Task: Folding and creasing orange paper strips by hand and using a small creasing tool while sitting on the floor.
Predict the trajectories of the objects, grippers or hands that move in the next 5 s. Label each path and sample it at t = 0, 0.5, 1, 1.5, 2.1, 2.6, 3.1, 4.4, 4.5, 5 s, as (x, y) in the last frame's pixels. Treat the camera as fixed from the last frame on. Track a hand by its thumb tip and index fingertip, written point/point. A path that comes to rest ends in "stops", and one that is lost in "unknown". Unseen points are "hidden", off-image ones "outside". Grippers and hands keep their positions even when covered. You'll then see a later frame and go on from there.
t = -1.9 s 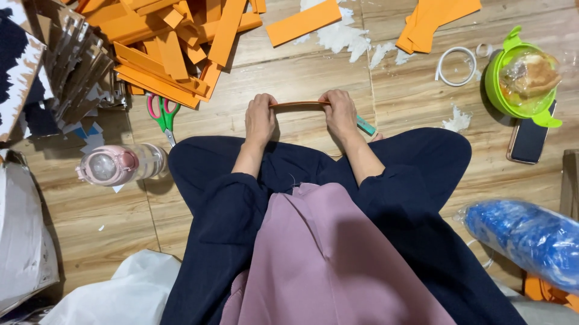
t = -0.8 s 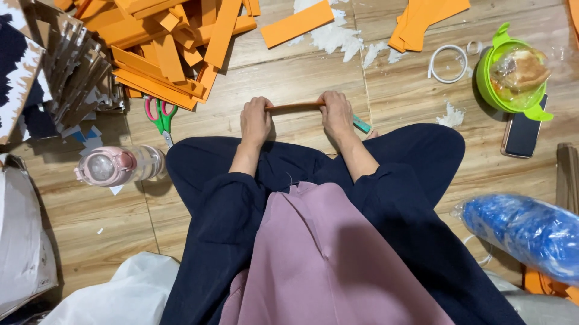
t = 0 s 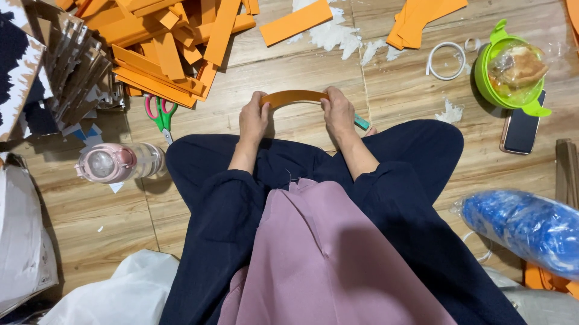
orange paper strips: (295, 96) (293, 97) (296, 96) (298, 95) (296, 91) (295, 91) (299, 83) (294, 73) (291, 71) (294, 77)
left hand: (268, 105)/(267, 99) (265, 104)/(264, 95) (265, 103)/(266, 98) (265, 94)/(253, 76) (270, 37)/(274, 36) (270, 33)/(272, 35) (266, 93)/(269, 89) (276, 93)/(265, 79) (274, 90)/(252, 70) (273, 86)/(265, 68)
right hand: (322, 99)/(324, 96) (327, 94)/(325, 93) (330, 94)/(327, 91) (330, 92)/(329, 84) (328, 89)/(330, 73) (329, 88)/(332, 72) (330, 84)/(333, 75) (317, 72)/(326, 67) (316, 72)/(320, 66) (315, 78)/(317, 67)

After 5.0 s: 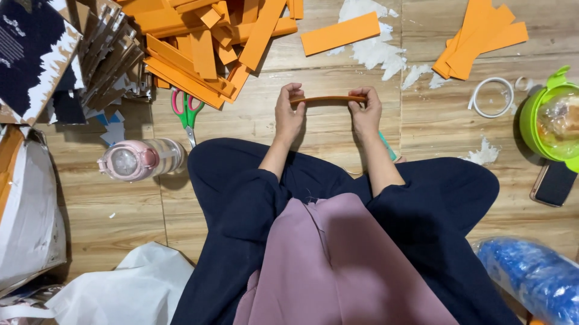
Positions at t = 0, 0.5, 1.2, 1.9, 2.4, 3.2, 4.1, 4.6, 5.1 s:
left hand: (304, 104)/(299, 86) (300, 103)/(301, 96) (303, 101)/(302, 99) (302, 104)/(302, 104) (301, 110)/(297, 114) (300, 112)/(299, 113) (300, 115)/(293, 111) (340, 138)/(342, 103) (344, 137)/(341, 100)
right hand: (350, 102)/(355, 91) (353, 102)/(354, 96) (353, 102)/(357, 96) (322, 107)/(323, 100) (319, 107)/(326, 109) (324, 109)/(327, 109) (328, 111)/(331, 109) (340, 113)/(342, 110) (346, 107)/(350, 108)

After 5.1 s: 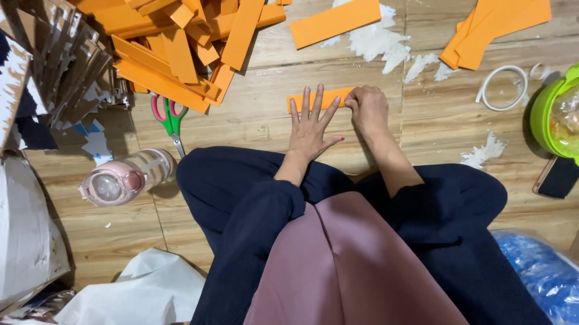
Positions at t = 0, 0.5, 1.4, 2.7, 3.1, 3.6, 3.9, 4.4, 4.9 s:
orange paper strips: (328, 99) (325, 100) (327, 99) (318, 109) (316, 106) stops
small teal creasing tool: (384, 144) (384, 144) (384, 144) (384, 144) (384, 144) (326, 133) (324, 111) (327, 62) (325, 57)
left hand: (343, 138)/(340, 98) (346, 137)/(345, 100) (347, 136)/(346, 99) (312, 110)/(321, 79) (324, 130)/(327, 96) (318, 140)/(319, 91) (320, 140)/(314, 87) (318, 147)/(312, 85) (313, 143)/(313, 85)
right hand: (345, 103)/(350, 104) (349, 104)/(356, 104) (354, 106)/(354, 99) (329, 137)/(328, 137) (333, 135)/(342, 133) (330, 142)/(329, 136) (329, 117)/(326, 108) (326, 68)/(330, 64) (331, 152)/(328, 149)

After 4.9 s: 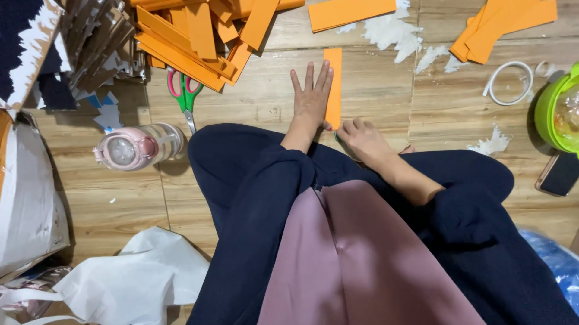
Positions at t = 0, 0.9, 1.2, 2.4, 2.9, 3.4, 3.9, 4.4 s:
stack of orange paper strips: (353, 13) (353, 13) (353, 13) (353, 13) (353, 13) (355, 19) (356, 29) (356, 29)
small teal creasing tool: (343, 43) (340, 35) (340, 91) (418, 123) stops
right hand: (346, 135)/(343, 132) (344, 38)/(346, 31) (345, 94)/(346, 90) (379, 110)/(398, 84) (367, 98)/(377, 71) (368, 98)/(377, 71) (368, 96)/(376, 70) (421, 68)/(383, 78)

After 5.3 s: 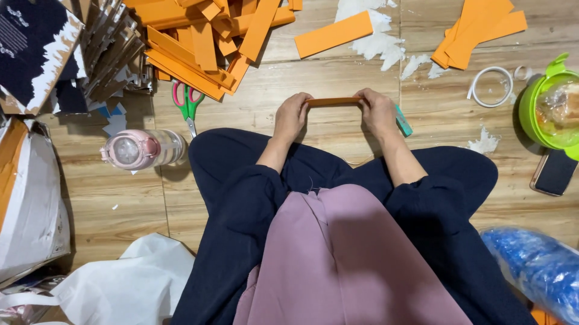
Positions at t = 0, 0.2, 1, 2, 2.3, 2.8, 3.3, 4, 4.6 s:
orange paper strips: (334, 102) (325, 92) (330, 109) (331, 100) (330, 100) (332, 100) stops
left hand: (307, 105)/(313, 101) (307, 107)/(310, 95) (314, 105)/(314, 106) (311, 110)/(308, 113) (308, 107)/(307, 110) (308, 110)/(299, 107) (345, 144)/(343, 101) (348, 138)/(347, 102) (353, 139)/(353, 100)
right hand: (359, 101)/(356, 97) (341, 102)/(349, 76) (338, 106)/(336, 103) (330, 107)/(335, 110) (333, 108)/(337, 108) (335, 106)/(340, 106) (343, 104)/(343, 105) (360, 106)/(362, 103) (365, 103)/(367, 101)

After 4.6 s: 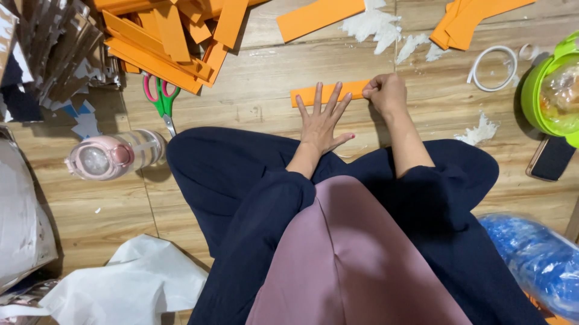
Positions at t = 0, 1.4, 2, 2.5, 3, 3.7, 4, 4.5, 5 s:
orange paper strips: (333, 92) (327, 95) (306, 99) (308, 99) (309, 97) (307, 93) stops
small teal creasing tool: (398, 117) (398, 117) (398, 117) (354, 121) (306, 124) (301, 29) (297, 64) (310, 129) (319, 152)
left hand: (351, 135)/(350, 94) (302, 109)/(298, 97) (315, 117)/(316, 82) (313, 127)/(311, 74) (312, 130)/(302, 68) (311, 126)/(298, 64) (316, 121)/(299, 60) (312, 124)/(299, 61) (306, 127)/(299, 62)
right hand: (364, 93)/(366, 91) (340, 119)/(358, 99) (317, 131)/(318, 135) (387, 115)/(386, 115) (318, 124)/(318, 118) (317, 36)/(316, 27) (314, 70)/(306, 60) (321, 131)/(319, 124) (329, 147)/(327, 141)

